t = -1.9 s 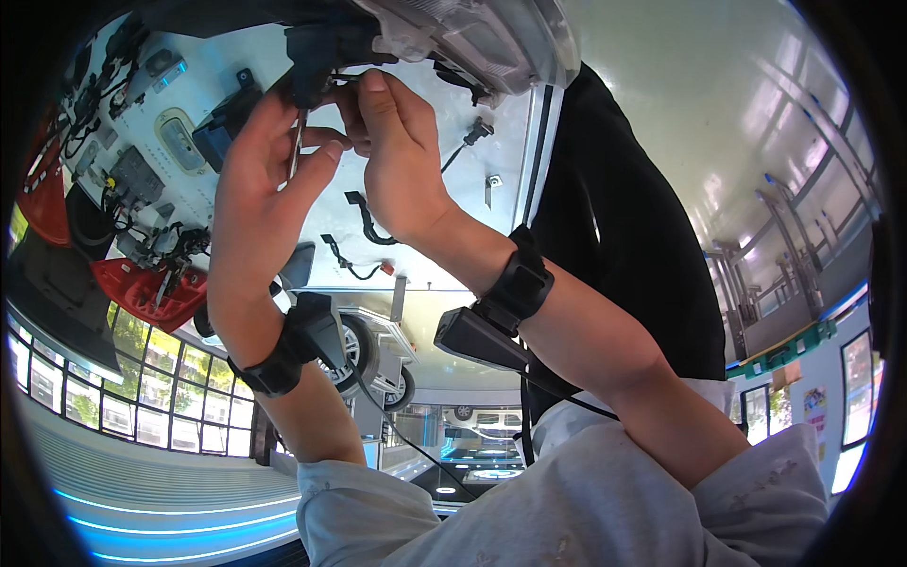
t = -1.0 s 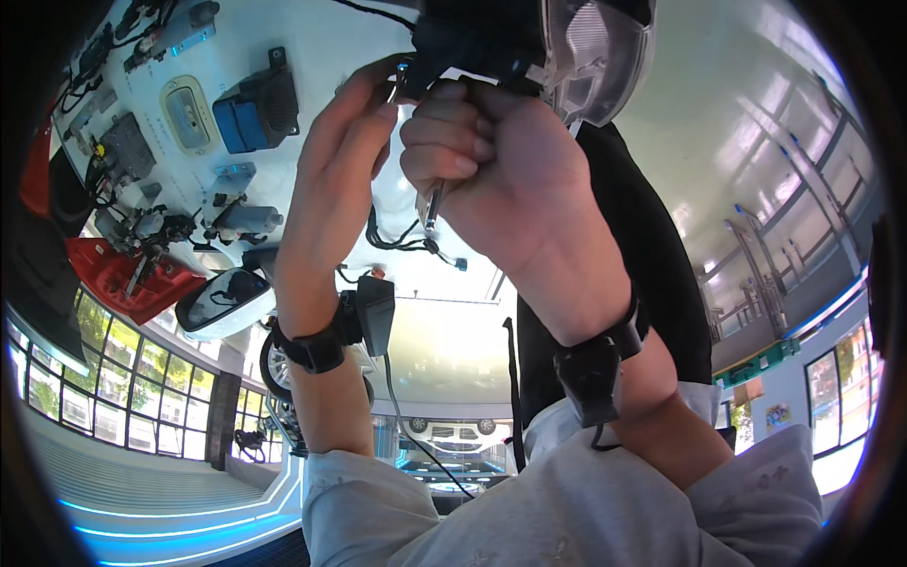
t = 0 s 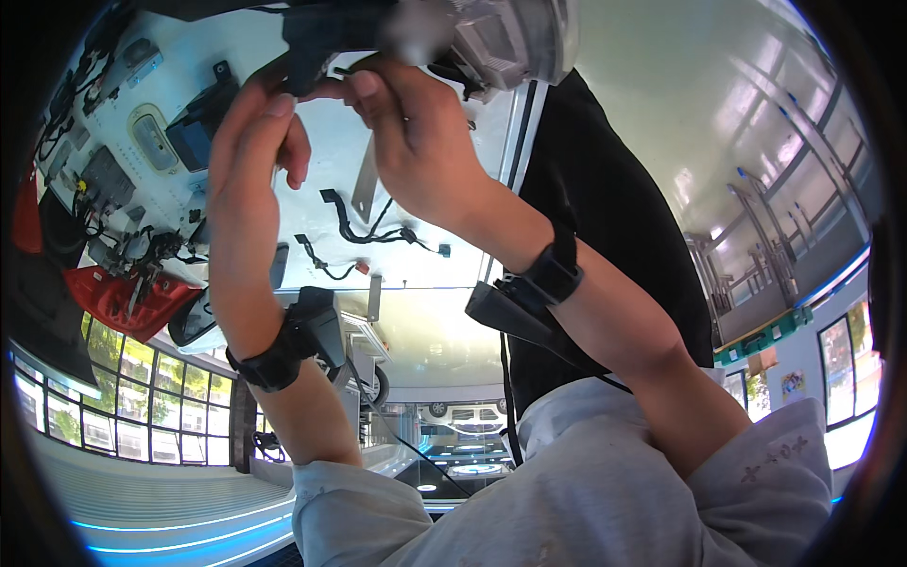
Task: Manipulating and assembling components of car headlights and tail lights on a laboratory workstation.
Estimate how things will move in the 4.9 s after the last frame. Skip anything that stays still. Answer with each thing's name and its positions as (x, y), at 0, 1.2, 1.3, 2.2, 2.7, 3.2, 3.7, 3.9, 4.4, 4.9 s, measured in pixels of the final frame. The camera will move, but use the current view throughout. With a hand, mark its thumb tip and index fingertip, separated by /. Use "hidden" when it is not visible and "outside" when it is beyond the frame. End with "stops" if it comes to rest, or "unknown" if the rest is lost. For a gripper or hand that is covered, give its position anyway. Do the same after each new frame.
long L-shaped hex key: (344, 72) (335, 87) (335, 86) (329, 151) (328, 192) (386, 164) (332, 64) stops
left hand: (271, 97)/(307, 75) (265, 87)/(311, 78) (265, 87)/(312, 78) (265, 93)/(306, 92) (260, 95)/(274, 78) (281, 81)/(319, 69) (282, 75)/(321, 64) (280, 75)/(317, 64) (276, 75)/(319, 82) (281, 74)/(319, 83)
right hand: (351, 73)/(345, 85) (354, 96)/(342, 82) (353, 90)/(343, 82) (342, 75)/(332, 102) (351, 74)/(321, 94) (390, 85)/(364, 103) (356, 70)/(343, 63) (364, 75)/(345, 61) (355, 84)/(342, 81) (347, 74)/(333, 89)

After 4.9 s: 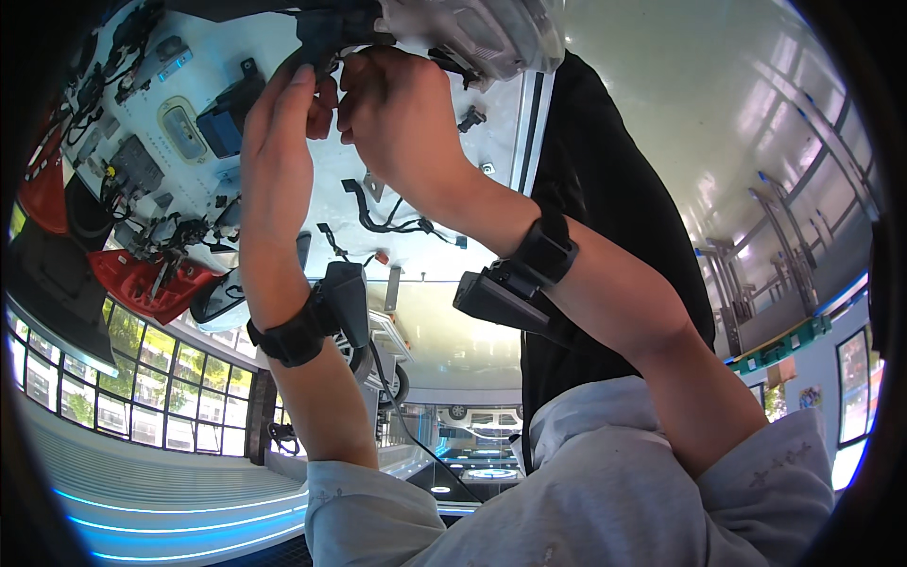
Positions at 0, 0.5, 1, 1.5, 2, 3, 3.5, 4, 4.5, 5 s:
silver combination wrench: hidden hidden hidden hidden hidden hidden (296, 122) (311, 111) (336, 75) (375, 127)
long L-shaped hex key: (342, 62) (344, 63) (353, 61) (352, 56) (350, 58) (355, 110) (358, 138) (339, 145) (363, 143) (384, 158)
left hand: (299, 67)/(333, 76) (297, 63)/(335, 73) (293, 66)/(340, 74) (292, 67)/(340, 80) (295, 66)/(341, 77) (316, 75)/(340, 67) (338, 106)/(345, 57) (288, 85)/(326, 45) (301, 55)/(343, 53) (309, 36)/(362, 51)
right hand: (358, 69)/(347, 82) (365, 67)/(342, 93) (387, 74)/(365, 56) (397, 81)/(367, 56) (389, 77)/(360, 57) (358, 83)/(352, 77) (362, 68)/(339, 86) (370, 52)/(336, 71) (375, 65)/(348, 75) (385, 69)/(363, 78)

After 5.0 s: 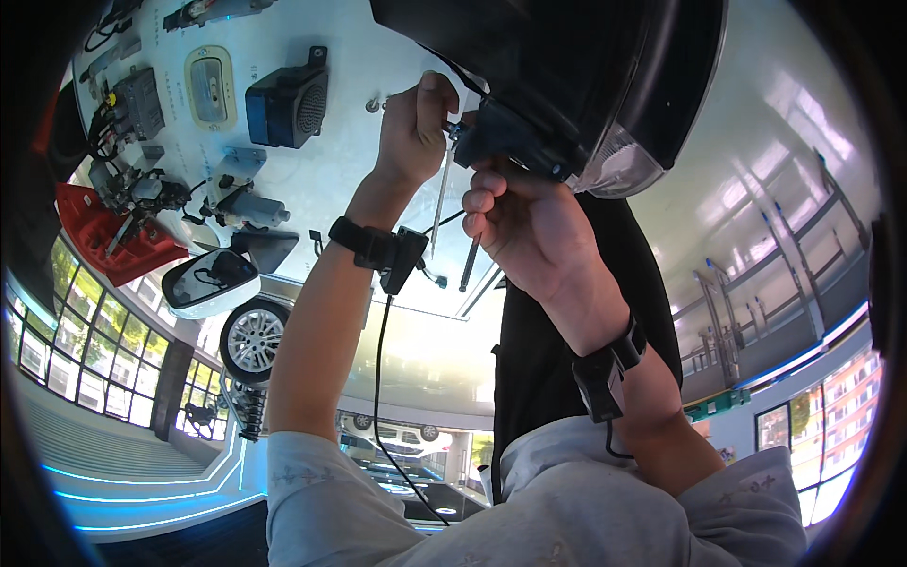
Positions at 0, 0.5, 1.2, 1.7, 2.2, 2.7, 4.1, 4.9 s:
silver combination wrench: (444, 184) (455, 130) (431, 114) (415, 105) (399, 97) (435, 153) (401, 149) (397, 144)
long L-shaped hex key: (476, 238) (482, 242) (487, 184) (485, 134) (505, 149) (498, 181) (472, 133) (466, 129)
left hand: (421, 69)/(451, 102) (450, 73)/(462, 111) (431, 111)/(446, 99) (423, 103)/(439, 88) (417, 105)/(418, 93) (434, 167)/(436, 126) (410, 156)/(420, 122) (404, 151)/(416, 114)
right hand: (499, 157)/(483, 160) (507, 156)/(498, 163) (492, 153)/(471, 152) (487, 153)/(481, 139) (505, 160)/(489, 150) (510, 156)/(488, 152) (486, 150)/(481, 135) (478, 163)/(479, 132)

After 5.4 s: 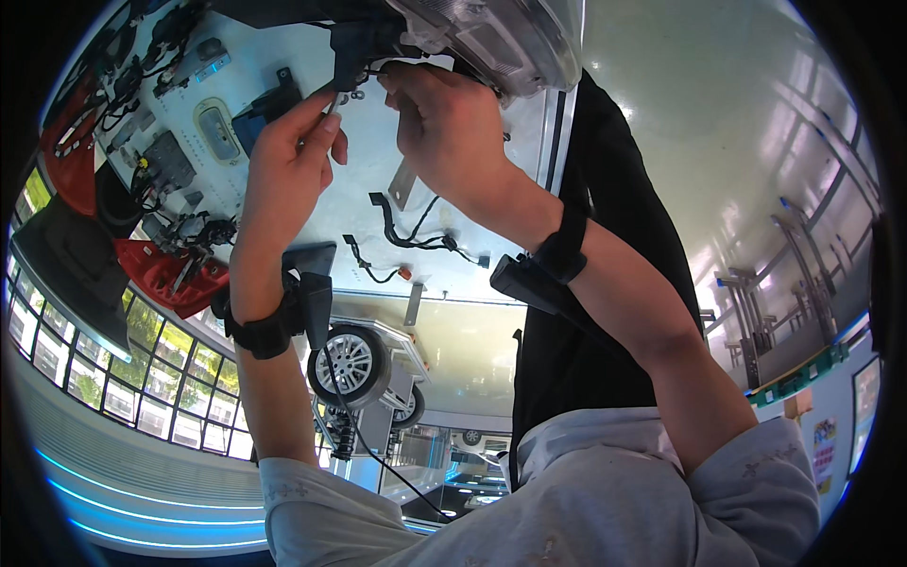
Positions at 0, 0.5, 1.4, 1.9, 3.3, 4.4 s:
silver combination wrench: (329, 113) (329, 107) (337, 112) (338, 111) (373, 99) (413, 72)
long L-shaped hex key: (378, 72) (385, 137) (383, 138) (383, 140) (402, 162) (419, 173)
left hand: (334, 114)/(344, 83) (336, 114)/(346, 87) (355, 106)/(357, 81) (360, 105)/(358, 87) (367, 112)/(376, 78) (413, 79)/(406, 56)
right hand: (411, 93)/(386, 75) (396, 82)/(373, 91) (398, 76)/(406, 72) (391, 76)/(379, 82) (412, 76)/(395, 90) (432, 84)/(414, 98)

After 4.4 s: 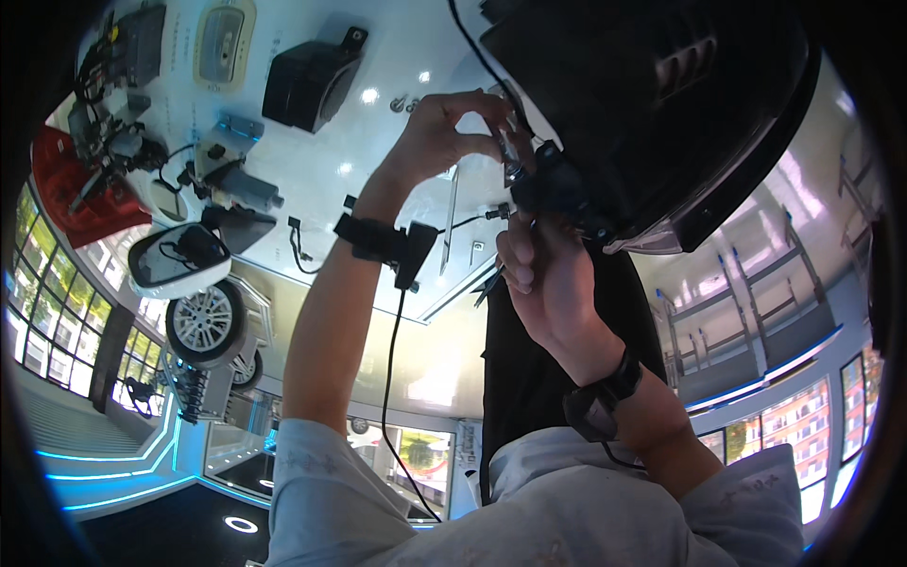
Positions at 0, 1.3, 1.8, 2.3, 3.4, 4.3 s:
silver combination wrench: (503, 146) (471, 415) (525, 482) (573, 507) (459, 499) (364, 501)
long L-shaped hex key: (499, 272) (523, 456) (545, 476) hidden (468, 489) (370, 497)
left hand: (500, 153)/(506, 126) (483, 427)/(484, 421) (527, 489)/(530, 479) (584, 514)/(585, 505) (456, 500)/(468, 500) (356, 501)/(369, 501)
right hand: (543, 204)/(529, 212) (491, 427)/(496, 434) (541, 480)/(541, 469) (592, 504)/(592, 499) (473, 494)/(471, 486) (371, 501)/(372, 494)

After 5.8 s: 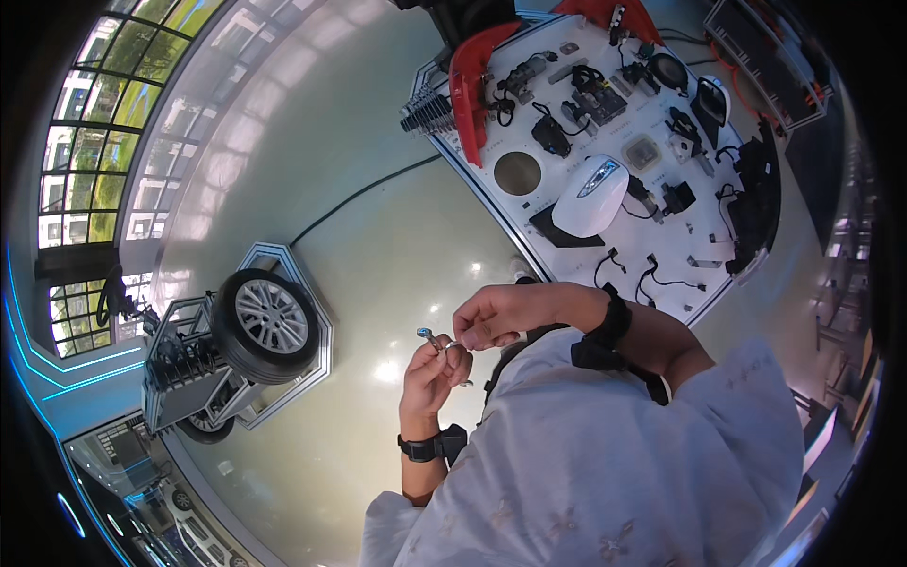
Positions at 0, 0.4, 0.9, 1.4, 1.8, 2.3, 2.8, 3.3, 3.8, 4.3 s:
silver combination wrench: (445, 356) (359, 245) (184, 123) outside hidden hidden hidden hidden hidden hidden
long L-shaped hex key: (462, 342) (395, 195) (202, 76) (365, 3) outside (467, 70) (473, 84) (484, 79) (477, 95) hidden
left hand: (432, 345)/(446, 356) (357, 249)/(382, 254) (212, 150)/(232, 151) (298, 28)/(307, 36) (437, 30)/(431, 32) (459, 68)/(442, 68) (454, 65)/(439, 72) (453, 61)/(442, 68) stops
right hand: (457, 333)/(469, 341) (372, 166)/(388, 226) (181, 47)/(190, 106) outside outside/(451, 1) (459, 73)/(465, 71) (456, 91)/(472, 82) (461, 82)/(484, 79) (458, 100)/(477, 92) (560, 252)/(566, 276)

